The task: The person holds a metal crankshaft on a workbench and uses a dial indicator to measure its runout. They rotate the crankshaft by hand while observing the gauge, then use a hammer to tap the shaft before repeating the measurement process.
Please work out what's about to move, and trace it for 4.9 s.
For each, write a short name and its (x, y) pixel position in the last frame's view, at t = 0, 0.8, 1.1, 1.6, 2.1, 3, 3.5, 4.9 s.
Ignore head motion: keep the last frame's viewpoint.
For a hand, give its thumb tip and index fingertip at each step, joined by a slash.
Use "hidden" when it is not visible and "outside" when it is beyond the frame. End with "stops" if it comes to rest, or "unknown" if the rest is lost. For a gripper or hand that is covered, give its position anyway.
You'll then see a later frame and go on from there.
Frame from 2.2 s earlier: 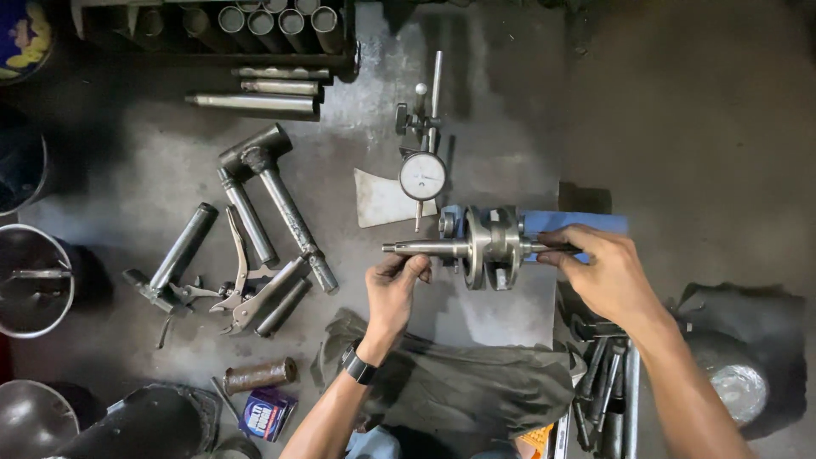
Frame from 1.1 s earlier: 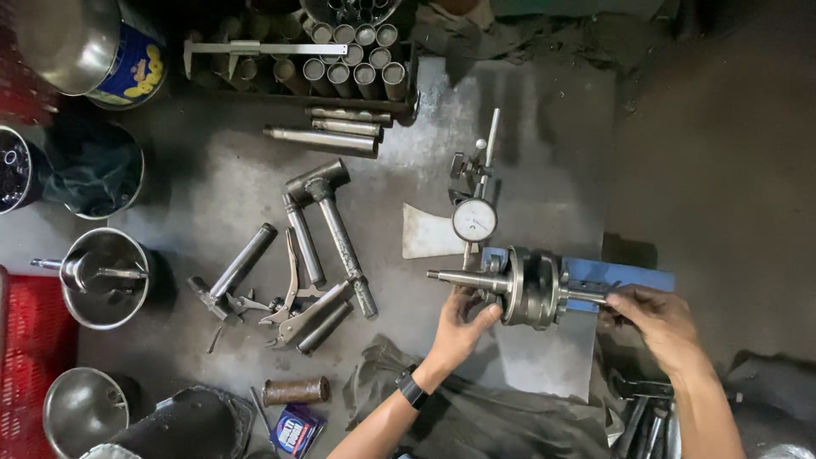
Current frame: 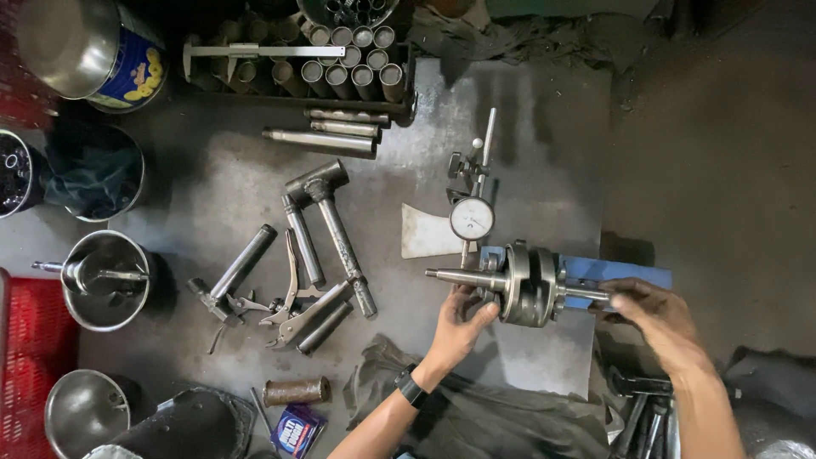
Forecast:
steel crankshaft with connecting rod: (529, 286) (529, 285) (530, 284) (529, 286) (530, 285) (539, 334) (621, 416) (772, 429)
left hand: (495, 307)/(492, 284) (493, 307)/(488, 279) (494, 307)/(489, 279) (494, 307)/(487, 278) (494, 307)/(487, 276) (460, 292)/(483, 293) (594, 345)/(618, 352) (632, 383)/(629, 345)
right hand: (608, 305)/(607, 291) (607, 306)/(609, 293) (611, 300)/(610, 295) (608, 305)/(611, 290) (616, 293)/(613, 298) (639, 383)/(634, 369) outside/(631, 343) (734, 454)/outside

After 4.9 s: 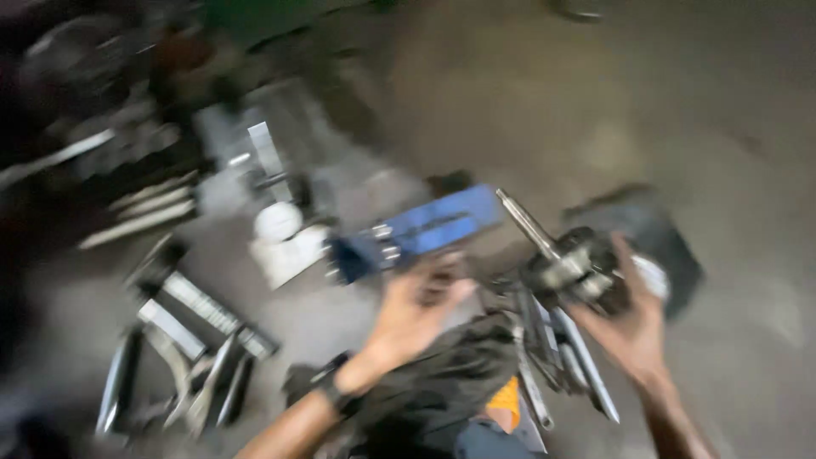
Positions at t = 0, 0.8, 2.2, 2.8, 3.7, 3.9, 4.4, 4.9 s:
steel crankshaft with connecting rod: (583, 272) (369, 254) (387, 257) stops
left hand: (461, 288)/(457, 258) (322, 284)/(325, 279) (353, 291)/(337, 264) (345, 290)/(330, 262) stops
right hand: (568, 305)/(618, 235) (412, 244)/(406, 227) (459, 240)/(463, 230) (462, 232)/(472, 237) (457, 236)/(465, 229) (455, 243)/(460, 229) (460, 229)/(466, 233) (455, 244)/(456, 230)

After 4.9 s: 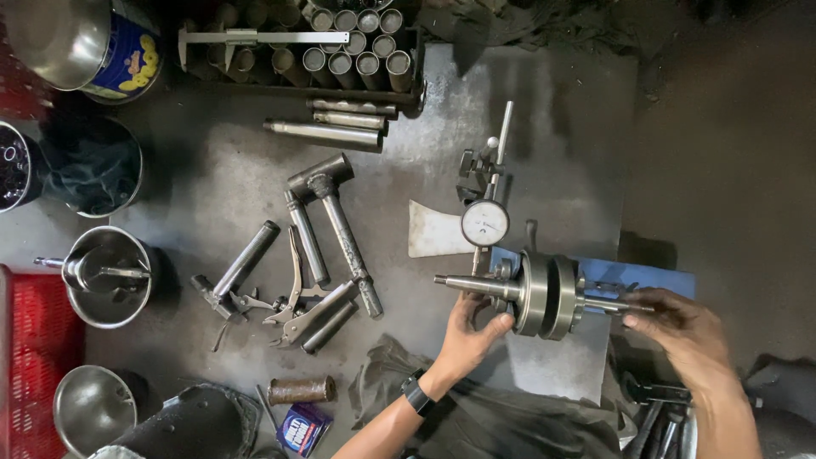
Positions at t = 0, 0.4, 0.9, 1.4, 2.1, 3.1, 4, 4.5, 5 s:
steel crankshaft with connecting rod: (546, 296) (547, 296) (565, 350) outside outside outside (552, 336) (555, 325) (555, 328)
left hand: (510, 320)/(495, 279) (500, 313)/(493, 287) (477, 314)/(492, 315) (566, 392)/(597, 388) outside/(756, 418) (657, 423)/(662, 397) (476, 331)/(479, 335) (514, 346)/(499, 308) (519, 353)/(503, 309)
right hand: (630, 319)/(633, 302) (641, 303)/(633, 296) (679, 383)/(677, 376) outside/(629, 367) outside outside (611, 359)/(611, 333) (658, 330)/(648, 332) (645, 340)/(640, 337)

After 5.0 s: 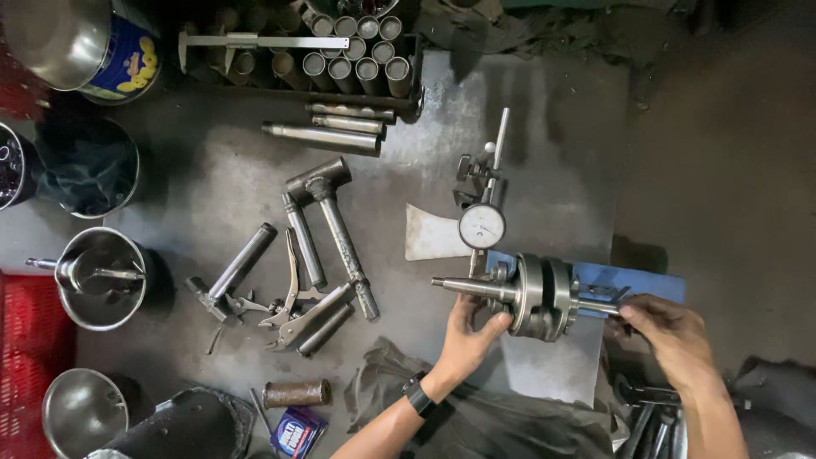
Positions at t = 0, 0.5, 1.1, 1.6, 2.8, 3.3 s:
right hand: (627, 310)/(622, 309) (645, 305)/(637, 312) (620, 320)/(623, 301) (622, 314)/(623, 305) (625, 315)/(625, 301) (617, 319)/(622, 300)

